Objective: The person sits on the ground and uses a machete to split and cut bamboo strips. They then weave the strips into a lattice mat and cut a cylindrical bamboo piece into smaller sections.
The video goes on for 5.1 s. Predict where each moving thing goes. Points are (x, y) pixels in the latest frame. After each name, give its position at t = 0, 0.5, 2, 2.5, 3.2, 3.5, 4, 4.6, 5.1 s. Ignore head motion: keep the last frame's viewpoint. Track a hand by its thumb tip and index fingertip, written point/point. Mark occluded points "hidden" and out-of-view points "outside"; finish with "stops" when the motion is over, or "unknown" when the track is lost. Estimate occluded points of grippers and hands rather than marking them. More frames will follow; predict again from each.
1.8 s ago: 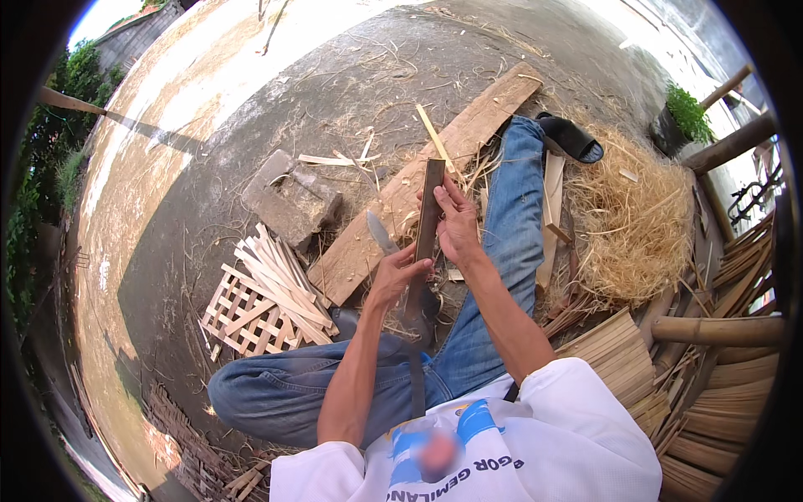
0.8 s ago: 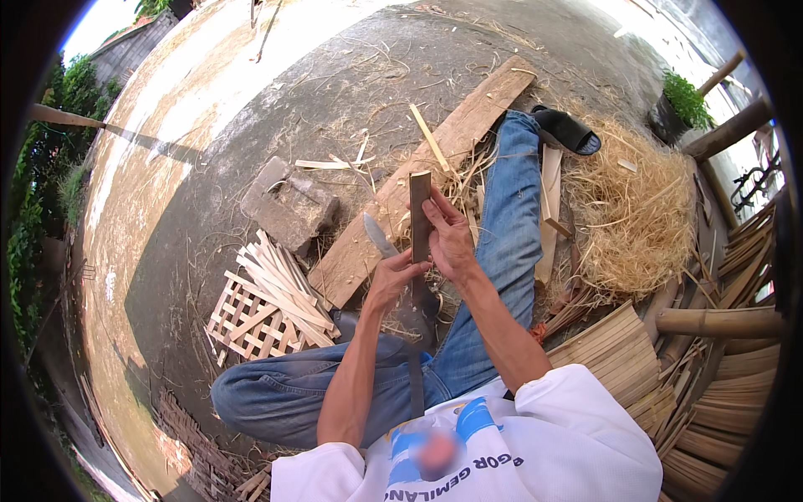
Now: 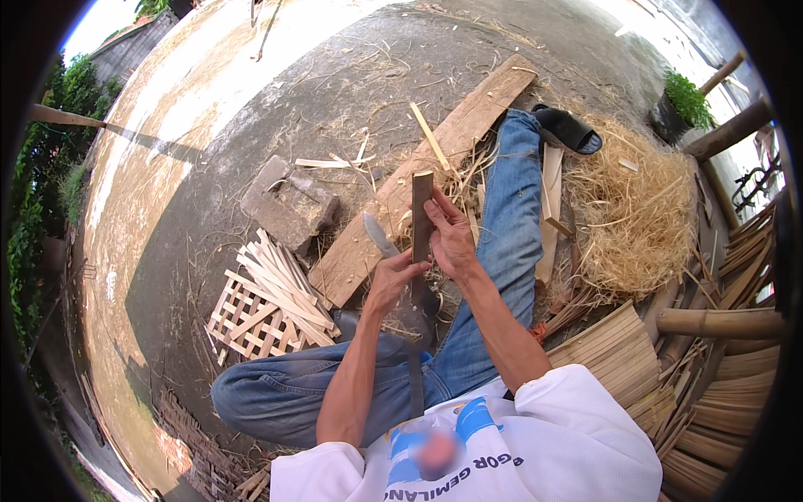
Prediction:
dark bamboo strip: (422, 217) (423, 217) (412, 209) (411, 206) (350, 252) (357, 250) (307, 203) (299, 189) (299, 190)
left hand: (426, 266)/(427, 250) (427, 266)/(428, 252) (422, 256)/(422, 242) (424, 257)/(424, 244) (370, 253)/(367, 238) (380, 246)/(373, 238) (305, 222)/(295, 220) (296, 213)/(285, 206) (296, 213)/(287, 209)
right hand: (429, 205)/(427, 184) (429, 205)/(429, 186) (415, 234)/(405, 231) (414, 233)/(407, 232) (374, 250)/(370, 245) (380, 243)/(381, 237) (505, 176)/(501, 174) (559, 241)/(562, 238) (558, 260)/(561, 258)

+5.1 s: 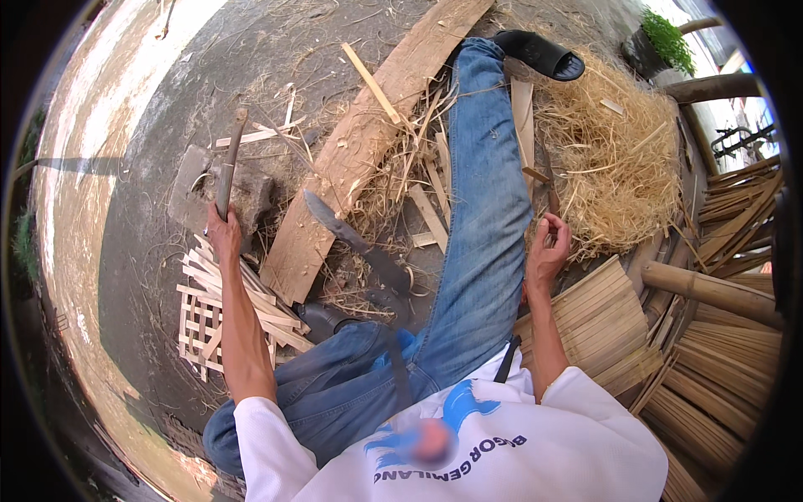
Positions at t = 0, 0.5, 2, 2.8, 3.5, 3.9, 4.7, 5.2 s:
dark bamboo strip: (227, 176) (233, 185) (252, 189) stops
machete with black handle: (358, 241) (359, 230) (413, 189) stops
hand saw: (550, 186) hidden (441, 210) (289, 206) (291, 209) (295, 197) (257, 173) (251, 175)
left hand: (230, 204)/(220, 201) (236, 198)/(226, 198) (257, 193)/(243, 190) (263, 191)/(247, 187) (258, 198)/(242, 191) (253, 206)/(239, 196) stops
right hand: (542, 220)/(544, 217) (382, 269)/(397, 248) (511, 276)/(523, 234) (348, 196)/(368, 198) (351, 220)/(353, 208) (361, 218)/(353, 204) (315, 198)/(310, 186) (307, 197)/(305, 187)

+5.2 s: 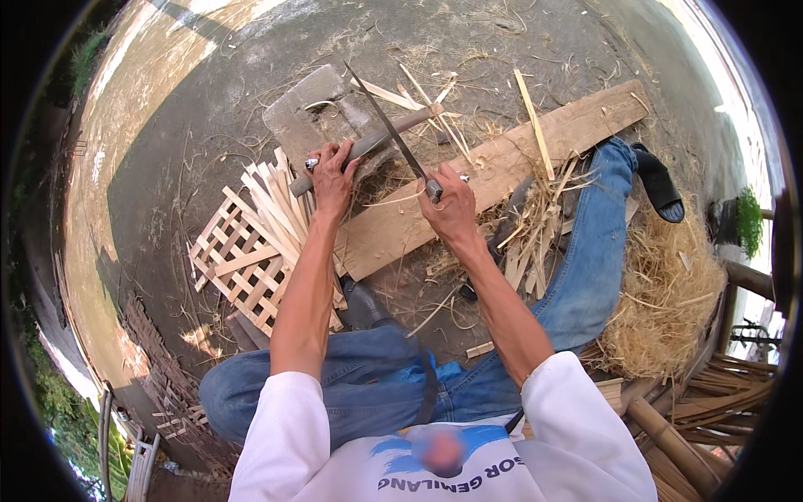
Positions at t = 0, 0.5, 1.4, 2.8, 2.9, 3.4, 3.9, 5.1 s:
hand saw: (399, 141) (408, 164) (397, 139) (430, 202) (418, 182) (410, 160) (405, 147) (430, 204)
left hand: (357, 161)/(350, 143) (355, 159)/(348, 141) (361, 154)/(351, 138) (359, 143)/(346, 147) (362, 142)/(349, 146) (364, 140)/(351, 146) (366, 138)/(354, 144) (359, 142)/(347, 146)
right hand: (428, 192)/(429, 180) (438, 213)/(437, 196) (420, 183)/(422, 168) (452, 250)/(449, 227) (447, 236)/(445, 212) (437, 213)/(437, 196) (435, 202)/(436, 186) (453, 255)/(451, 231)

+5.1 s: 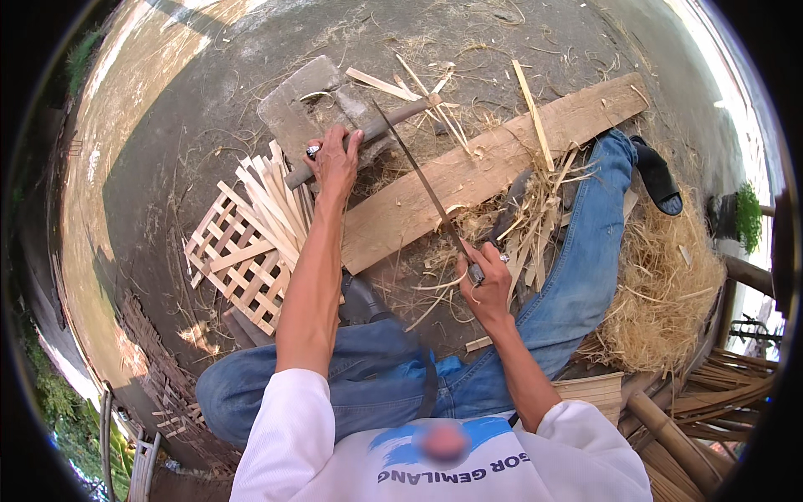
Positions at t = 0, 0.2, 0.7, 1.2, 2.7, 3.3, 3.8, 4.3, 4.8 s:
dark bamboo strip: (361, 138) (344, 152) (338, 152) (401, 195) (400, 208) (388, 203) stops
bamboo strip with pale inner face: hidden hidden hidden (416, 195) (450, 268) stops
machete with black handle: (502, 223) (502, 223) (502, 223) (502, 223) (502, 223) (502, 223) (502, 223) (491, 243) (469, 311)
hand saw: (433, 198) (396, 119) (501, 197) (508, 196) (477, 201) (488, 193) (542, 153) (533, 159) (533, 159)
left hand: (361, 136)/(348, 139) (368, 133)/(355, 136) (365, 145)/(347, 134) (412, 160)/(405, 159) (379, 173)/(375, 161) (356, 171)/(356, 164) (339, 180)/(347, 167) (341, 170)/(347, 165) (338, 167)/(343, 161)
right hand: (455, 250)/(454, 226) (414, 164)/(416, 147) (514, 257)/(521, 249) (498, 249)/(517, 230) (477, 253)/(501, 237) (493, 240)/(496, 240) (547, 186)/(558, 182) (469, 258)/(496, 236) (458, 294)/(454, 294)

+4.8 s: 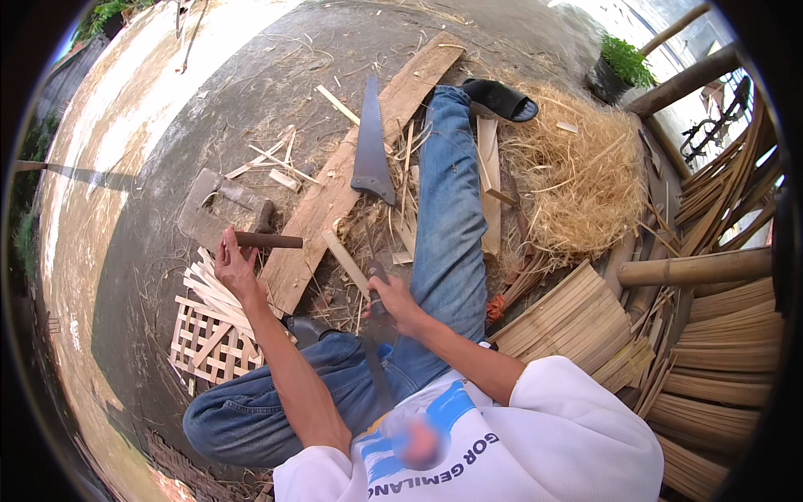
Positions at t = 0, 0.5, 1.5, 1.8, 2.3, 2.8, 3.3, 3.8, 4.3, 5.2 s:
dark bamboo strip: (266, 240) (273, 247) (339, 257) (332, 263) (332, 263) (332, 263) (332, 263) (332, 263) hidden hidden
machete with black handle: (378, 286) (372, 301) (367, 259) (367, 262) (356, 237) stops
woven bamboo lattice mat: (216, 341) (216, 341) (216, 341) (216, 341) (216, 341) (216, 341) (216, 341) (216, 341) (216, 341) (180, 376)
left hand: (226, 231)/(232, 228) (228, 233)/(236, 231) (334, 244)/(328, 232) (232, 315)/(216, 285) (201, 356)/(179, 334) (199, 366)/(178, 346) (199, 343)/(181, 321) (173, 390)/(171, 376) (177, 397)/(183, 389) (180, 398)/(180, 399)
right hand: (363, 280)/(368, 284) (352, 303)/(358, 305) (368, 284)/(378, 267) (373, 270)/(371, 255) (481, 179)/(472, 170) (589, 133)/(570, 117) (527, 139)/(493, 148) (455, 196)/(448, 210) (509, 83)/(496, 85) (342, 180)/(345, 181)

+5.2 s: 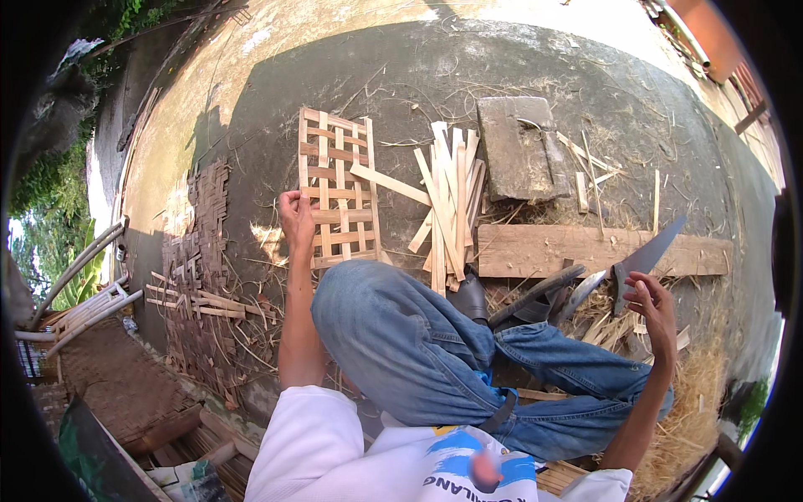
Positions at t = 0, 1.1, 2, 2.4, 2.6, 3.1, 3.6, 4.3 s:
woven bamboo lattice mat: (338, 190) (507, 182) (521, 164) (560, 160) (552, 158) (548, 157) (534, 157) (507, 187)
left hand: (304, 194)/(302, 194) (454, 163)/(456, 163) (470, 143)/(466, 159) (473, 118)/(486, 153) (469, 120)/(481, 153) (465, 121)/(480, 155) (470, 124)/(477, 152) (453, 160)/(450, 168)
right hand: (641, 281)/(632, 275) (553, 261)/(544, 262) (545, 273)/(540, 266) (539, 275)/(539, 264) (539, 275)/(538, 264) (538, 275)/(537, 265) (544, 275)/(541, 261) (552, 278)/(539, 269)

